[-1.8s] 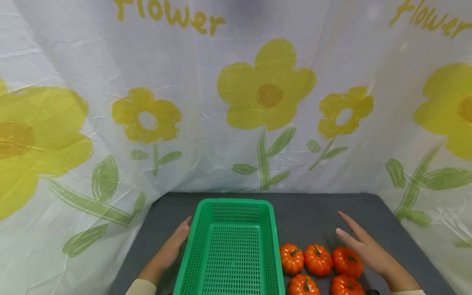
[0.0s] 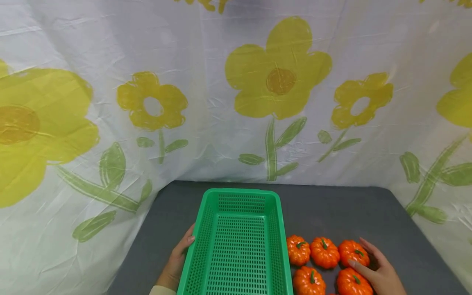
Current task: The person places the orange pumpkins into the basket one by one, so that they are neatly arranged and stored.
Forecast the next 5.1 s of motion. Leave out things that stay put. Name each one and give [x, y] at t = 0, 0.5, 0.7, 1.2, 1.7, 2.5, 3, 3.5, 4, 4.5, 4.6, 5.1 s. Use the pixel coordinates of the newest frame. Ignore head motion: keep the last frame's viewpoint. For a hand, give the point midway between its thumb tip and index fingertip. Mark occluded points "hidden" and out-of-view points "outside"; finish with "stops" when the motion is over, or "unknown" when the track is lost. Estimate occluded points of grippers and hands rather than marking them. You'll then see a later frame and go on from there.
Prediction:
small orange pumpkin: [354, 254] [354, 253] [354, 253] [357, 246] [349, 234] [321, 223] [298, 223] [282, 226] [267, 229] [260, 222] [260, 219] [251, 215]
right hand: [348, 246] [346, 246] [347, 245] [351, 238] [343, 227] [315, 218] [291, 218] [276, 222] [260, 222] [253, 215] [252, 212] [245, 209]

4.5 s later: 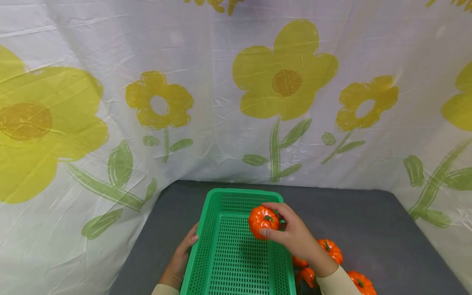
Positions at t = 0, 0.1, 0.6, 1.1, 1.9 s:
small orange pumpkin: [263, 222] [264, 220] [255, 215] [249, 209] [228, 213]
right hand: [256, 215] [256, 213] [248, 209] [243, 203] [221, 206]

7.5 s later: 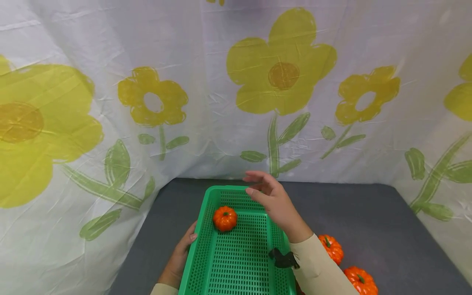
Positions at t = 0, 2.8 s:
right hand: [242, 181] [322, 218]

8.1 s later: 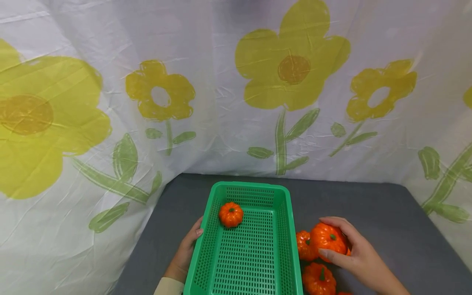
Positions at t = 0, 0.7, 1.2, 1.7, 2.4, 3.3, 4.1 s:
small orange pumpkin: [329, 242] [300, 238] [291, 234] [279, 225] [265, 217] [248, 215] [249, 208]
right hand: [315, 232] [287, 230] [277, 225] [266, 217] [253, 209] [237, 207] [238, 198]

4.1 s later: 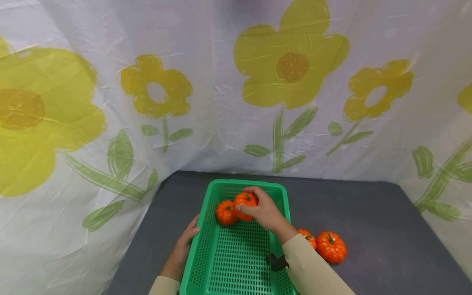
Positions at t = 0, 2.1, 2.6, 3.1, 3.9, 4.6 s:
small orange pumpkin: [246, 206] [252, 215] stops
right hand: [235, 197] [244, 206] [244, 200] [248, 187] [256, 182] [269, 183]

